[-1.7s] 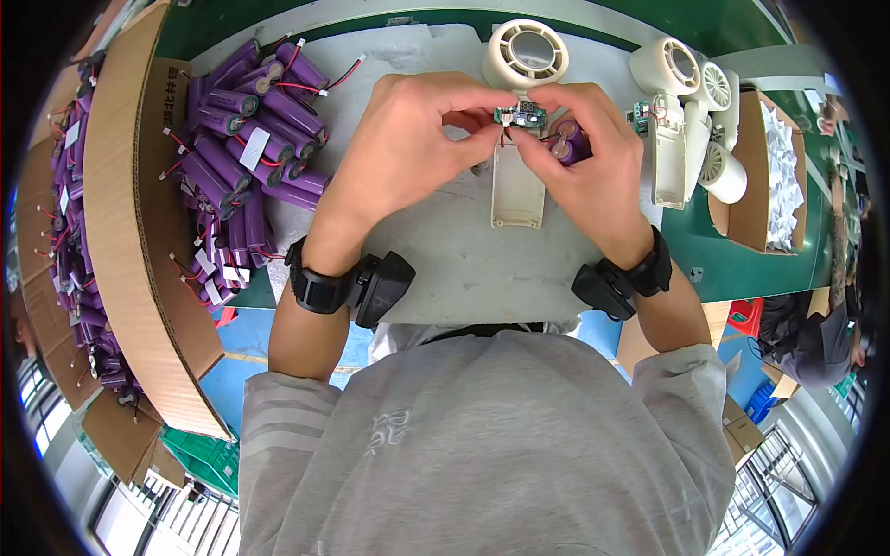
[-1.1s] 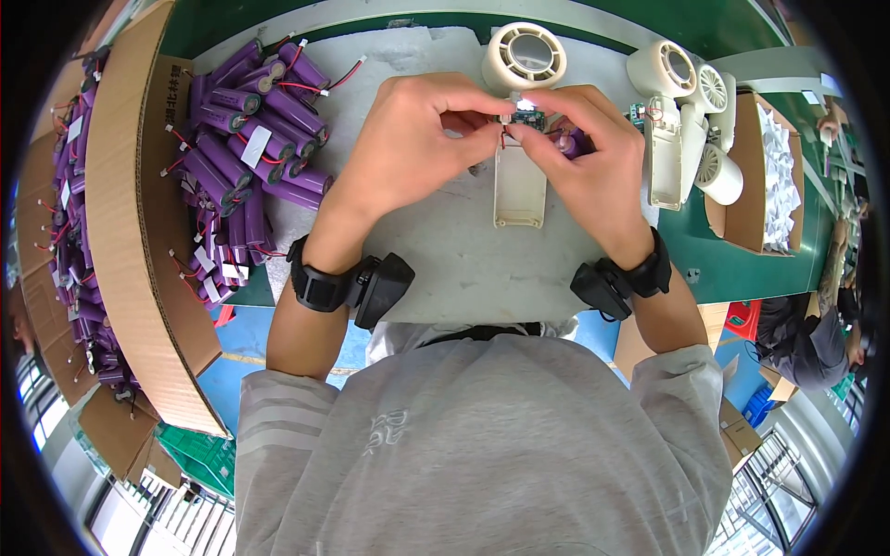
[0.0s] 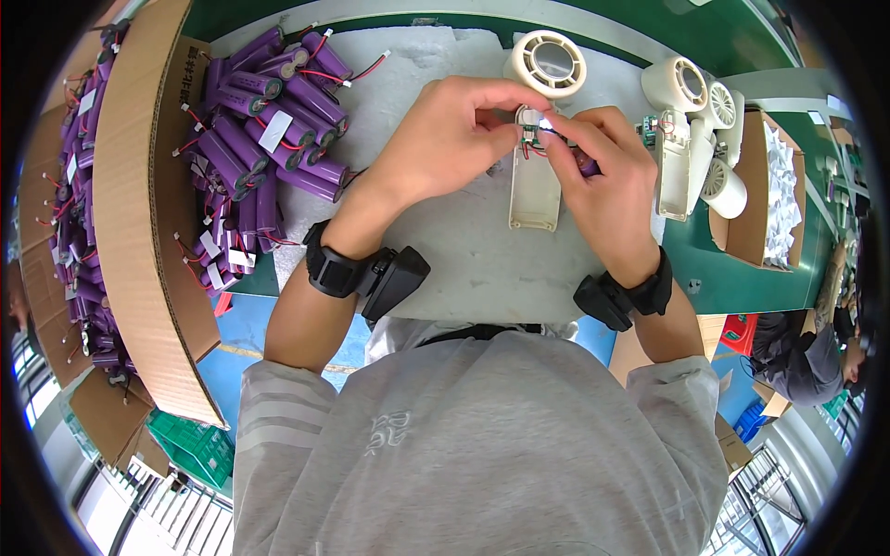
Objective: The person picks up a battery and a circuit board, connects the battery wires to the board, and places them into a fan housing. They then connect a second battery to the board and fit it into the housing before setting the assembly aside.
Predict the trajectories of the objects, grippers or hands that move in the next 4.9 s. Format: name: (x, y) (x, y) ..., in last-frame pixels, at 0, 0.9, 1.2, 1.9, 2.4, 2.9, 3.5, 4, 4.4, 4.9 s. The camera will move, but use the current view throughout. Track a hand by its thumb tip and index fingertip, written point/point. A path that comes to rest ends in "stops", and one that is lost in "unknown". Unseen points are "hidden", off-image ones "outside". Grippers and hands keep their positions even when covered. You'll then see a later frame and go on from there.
purple battery pack: (585, 160) (600, 191) (593, 189) (591, 175) (584, 174) (586, 178) (588, 180) (592, 183) (587, 206) (578, 233)
left hand: (509, 132)/(544, 109) (517, 149)/(546, 127) (534, 153)/(557, 124) (532, 144)/(560, 118) (528, 148)/(555, 122) (530, 147)/(557, 123) (528, 155)/(556, 131) (522, 149)/(545, 126) (524, 151)/(551, 125) (535, 153)/(559, 124)
right hand: (547, 136)/(552, 119) (597, 201)/(597, 161) (610, 197)/(615, 186) (610, 197)/(615, 194) (598, 185)/(610, 187) (599, 186)/(608, 188) (611, 193)/(616, 181) (679, 189)/(685, 156) (581, 205)/(575, 145) (591, 307)/(560, 169)

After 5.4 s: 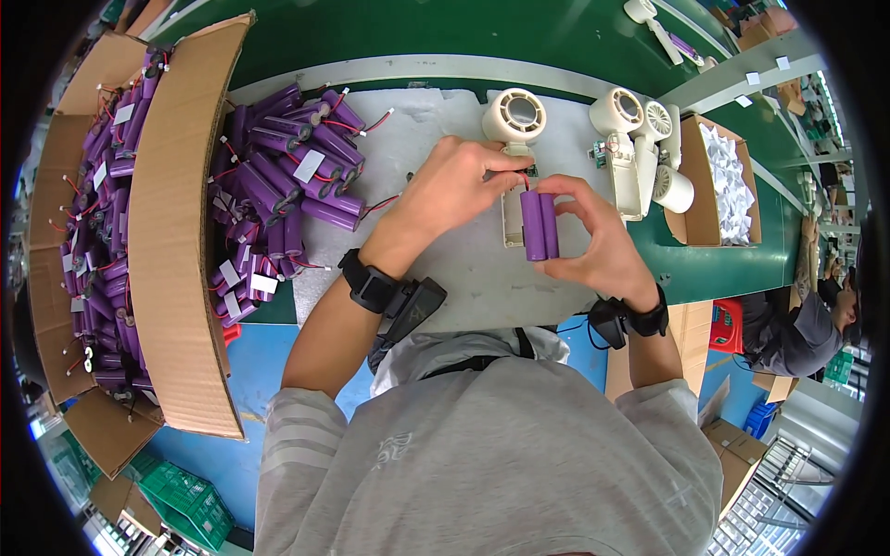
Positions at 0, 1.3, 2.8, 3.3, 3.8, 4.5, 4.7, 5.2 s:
white handheld fan housing: (517, 167) (517, 167) (528, 172) (623, 23) stops
purple battery pack: (540, 225) (520, 206) (496, 203) (476, 23) stops
white handheld fan housing: hidden hidden hidden outside outside (458, 53) (514, 141) (527, 203)
small green circuit board: hidden hidden hidden hidden hidden hidden (501, 113) (482, 195)
left hand: (515, 179)/(527, 160) (504, 176)/(538, 156) (511, 209)/(526, 165) (507, 150)/(504, 102) (495, 151)/(489, 141) (444, 108)/(428, 71) (408, 97)/(389, 78) (395, 122)/(389, 114)
right hand: (543, 265)/(537, 189) (531, 253)/(523, 202) (527, 249)/(523, 187) (550, 86)/(577, 44) outside (551, 66)/(506, 30) (605, 152)/(568, 132) (569, 174)/(531, 142)

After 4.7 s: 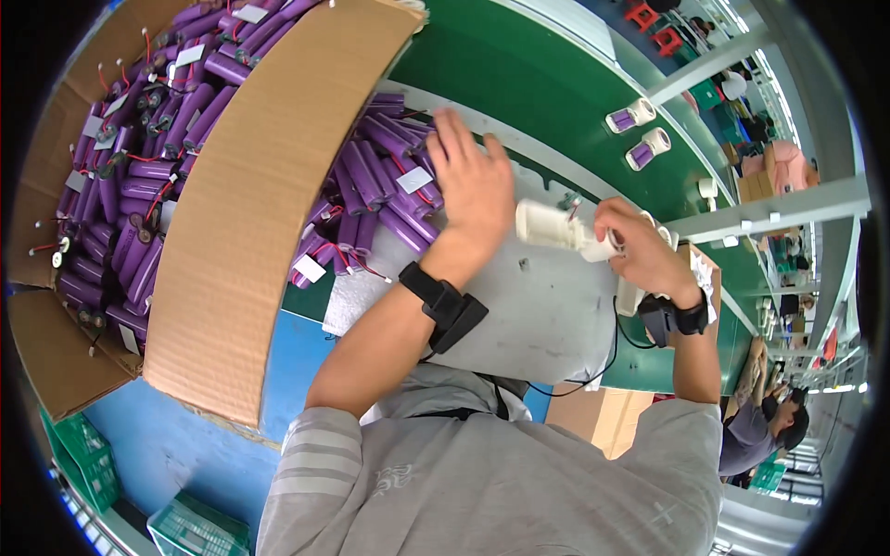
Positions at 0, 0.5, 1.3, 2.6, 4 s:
white handheld fan housing: (570, 232) (557, 281) (549, 257) (547, 248) (547, 248)
small green circuit board: (573, 208) (533, 266) (533, 266) (531, 243) (532, 240)
purple battery pack: hidden hidden (494, 176) (550, 269) (554, 271)
left hand: (490, 160)/(480, 136) (467, 175)/(463, 166) (497, 142)/(506, 139) (524, 259)/(524, 243) (521, 259)/(534, 251)
right hand: (621, 259)/(602, 237) (587, 268)/(569, 235) (543, 251)/(570, 204) (535, 261)/(550, 246) (537, 264)/(547, 253)

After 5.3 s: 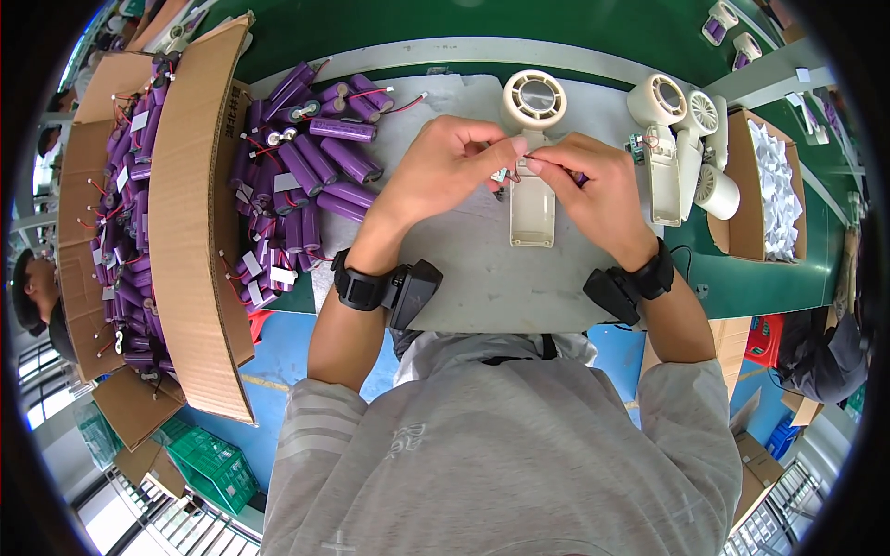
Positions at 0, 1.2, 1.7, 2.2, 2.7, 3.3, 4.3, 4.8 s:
small green circuit board: (503, 172) (518, 149) (535, 150) (534, 151) (536, 155) (535, 162) stops
purple battery pack: (577, 177) (571, 176) (574, 172) (570, 167) (577, 169) (579, 174) (584, 202) (582, 195)
left hand: (522, 152)/(518, 161) (504, 170)/(526, 139) (505, 162)/(517, 139) (509, 164)/(517, 144) (510, 165)/(522, 148) (510, 173)/(535, 145) (514, 174)/(549, 154) (531, 182)/(551, 154)
right hand: (537, 165)/(537, 158) (532, 163)/(533, 142) (528, 163)/(534, 131) (528, 164)/(534, 131) (536, 161)/(542, 138) (542, 166)/(545, 148) (572, 210)/(569, 161) (608, 205)/(608, 192)

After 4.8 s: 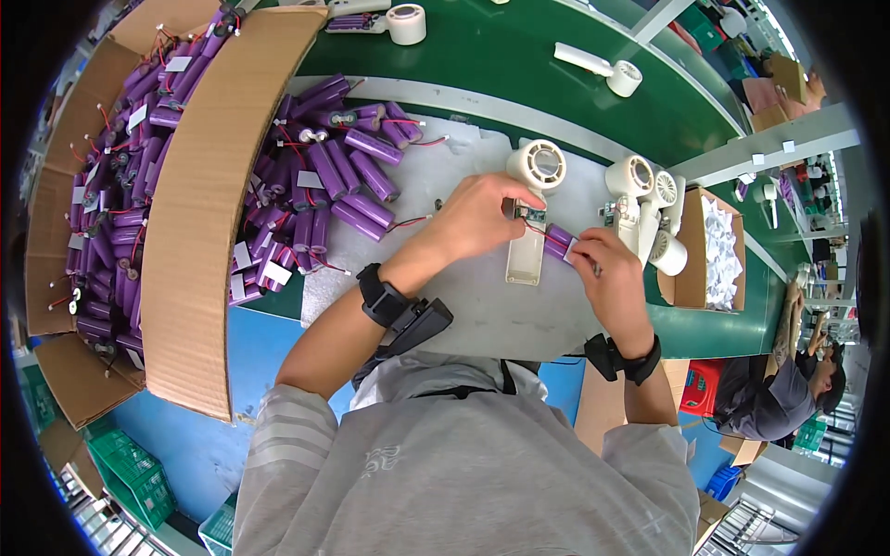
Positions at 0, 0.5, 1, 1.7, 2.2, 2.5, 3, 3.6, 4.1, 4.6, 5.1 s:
purple battery pack: (562, 245) (560, 241) (561, 243) (565, 246) (567, 245) (558, 279) (549, 270) (532, 260) stops
left hand: (520, 229)/(540, 208) (519, 223)/(538, 205) (518, 225)/(537, 207) (517, 221)/(536, 203) (521, 223)/(539, 203) (527, 233)/(540, 207) (527, 221)/(541, 205) (527, 219)/(543, 208) (525, 217)/(541, 209) (522, 245)/(542, 209) (519, 252)/(535, 214)
right hand: (580, 256)/(582, 245) (570, 259)/(576, 252) (573, 261)/(575, 255) (656, 241)/(658, 235) (561, 256)/(558, 214) (566, 285)/(546, 219) (544, 310)/(547, 227) (533, 293)/(535, 237) (534, 289)/(533, 238) (527, 278)/(538, 212) (528, 287)/(534, 229)

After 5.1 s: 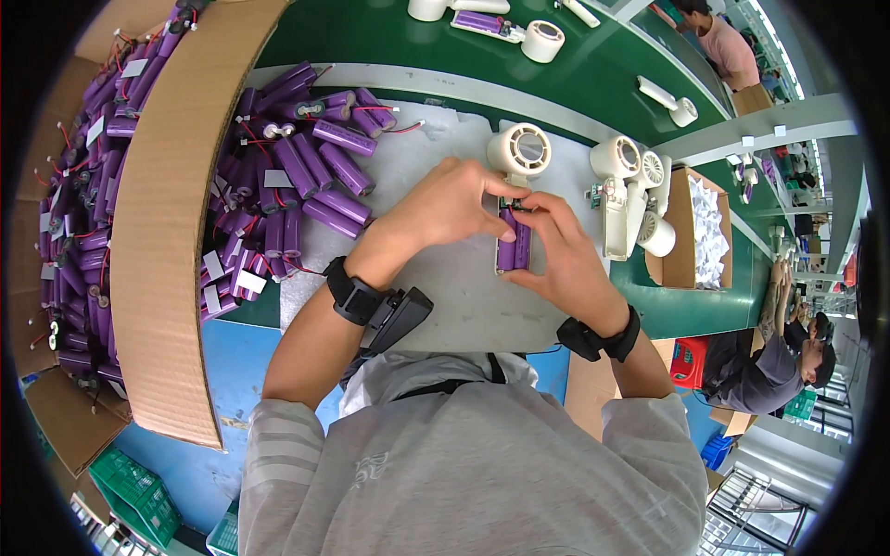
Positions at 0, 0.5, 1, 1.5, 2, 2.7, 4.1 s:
white handheld fan housing: (516, 199) (604, 75) (616, 75) (629, 75) (646, 77) stops
purple battery pack: (515, 240) (590, 85) (632, 77) stops
white handheld fan housing: (576, 8) (576, 8) (597, 10) (612, 24) (539, 167) (516, 206) (516, 206)
small green circuit board: hidden hidden hidden hidden (518, 177) (483, 220) (492, 200)
purple battery pack: hidden hidden hidden hidden hidden (568, 213) (539, 218)
left hand: (503, 241)/(518, 200) (504, 194)/(511, 151) (436, 139)/(436, 111) (404, 136)/(402, 124) (392, 105)/(397, 99) (527, 196)/(523, 169) (501, 224)/(504, 212)
right hand: (514, 275)/(518, 216) (565, 128)/(591, 88) (615, 32)/(621, 20) (619, 39)/(628, 38) (550, 228)/(558, 207) (528, 227)/(537, 206) (510, 219)/(520, 195)

